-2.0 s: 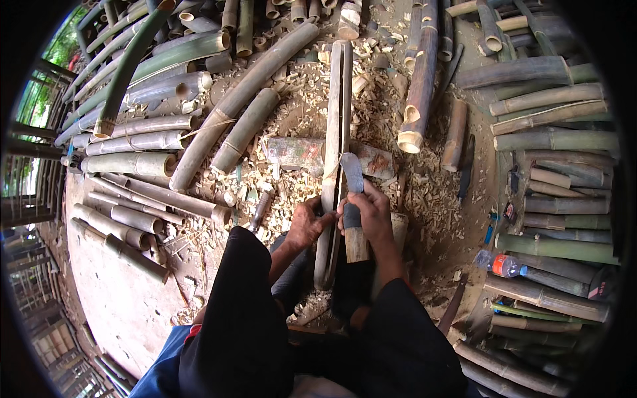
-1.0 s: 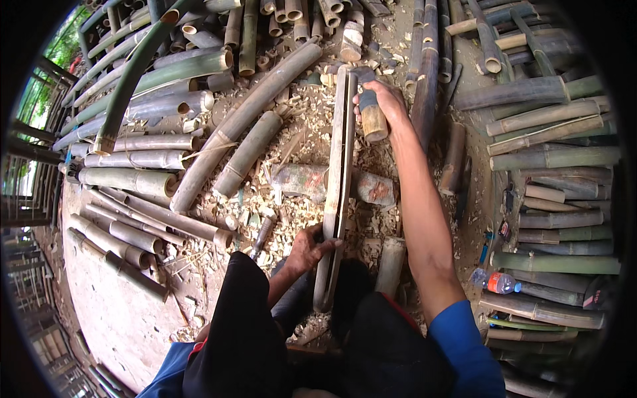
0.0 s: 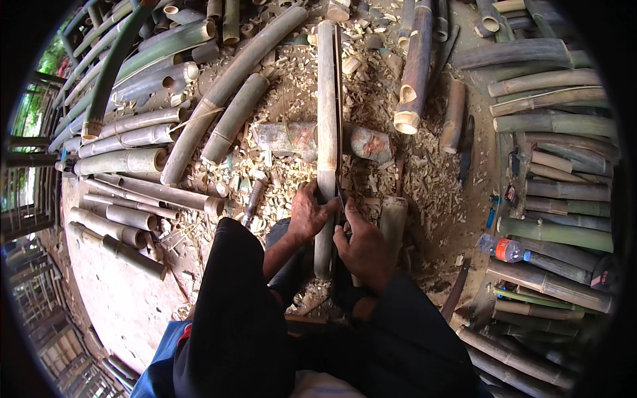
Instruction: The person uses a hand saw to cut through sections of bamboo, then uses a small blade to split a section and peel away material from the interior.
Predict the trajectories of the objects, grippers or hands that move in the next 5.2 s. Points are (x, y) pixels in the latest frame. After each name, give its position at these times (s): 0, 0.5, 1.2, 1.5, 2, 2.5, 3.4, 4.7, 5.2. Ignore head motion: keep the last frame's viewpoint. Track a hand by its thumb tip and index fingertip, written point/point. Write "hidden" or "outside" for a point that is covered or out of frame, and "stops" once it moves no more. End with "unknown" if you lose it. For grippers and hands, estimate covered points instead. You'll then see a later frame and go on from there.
machete with wooden handle: (343, 219) (352, 214) (348, 157) (345, 139) (351, 65) (352, 208) (351, 230) (356, 198) (360, 148)
right hand: (338, 229)/(349, 202) (343, 225)/(349, 197) (337, 149)/(350, 129) (341, 142)/(354, 117) (335, 50)/(348, 49) (344, 212)/(346, 213) (345, 229)/(343, 216) (353, 189)/(346, 184) (355, 135)/(350, 135)

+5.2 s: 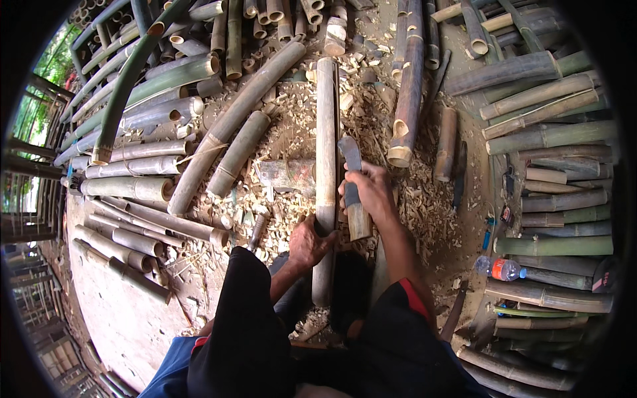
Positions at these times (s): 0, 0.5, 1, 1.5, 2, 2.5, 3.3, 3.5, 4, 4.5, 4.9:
long slotted bamboo section: (326, 181) (329, 182) (327, 191) (326, 190) (331, 190) (327, 192) (325, 192) (327, 191) (322, 191) (356, 147) (433, 124)
machete with wooden handle: (353, 184) (375, 114) (348, 200) (350, 165) (361, 97) (342, 228) (331, 169) (330, 117) (409, 197) (433, 189) (433, 189)
left hand: (338, 235)/(317, 228) (338, 238)/(323, 230) (339, 227)/(323, 214) (338, 238)/(313, 223) (341, 238)/(317, 223) (330, 234)/(326, 220) (336, 237)/(329, 227) (336, 239)/(327, 229) (330, 254)/(326, 237) (357, 213)/(352, 190) (381, 210)/(369, 192)
right hand: (348, 172)/(344, 172) (371, 105)/(367, 101) (348, 198)/(344, 187) (344, 163)/(340, 161) (353, 89)/(353, 93) (344, 240)/(346, 236) (330, 167)/(339, 160) (324, 118)/(339, 105) (409, 200)/(423, 182) (372, 233)/(390, 206) (413, 179)/(441, 172)

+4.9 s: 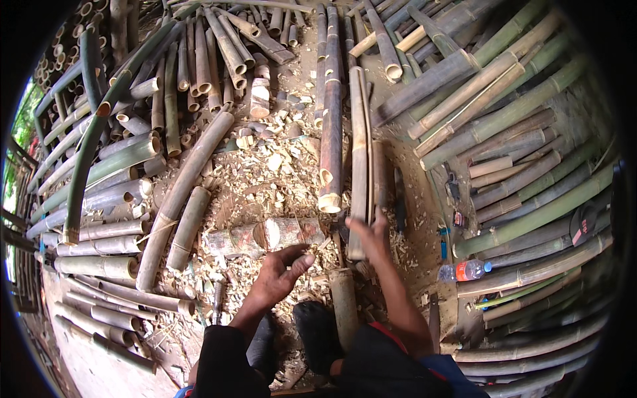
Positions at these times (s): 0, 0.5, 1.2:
long slotted bamboo section: (360, 164) (349, 166) (168, 180)
left hand: (319, 259)/(309, 244) (282, 227)/(276, 214) (234, 240)/(204, 210)
right hand: (350, 221)/(379, 206) (336, 230)/(347, 213) (360, 175)/(366, 177)

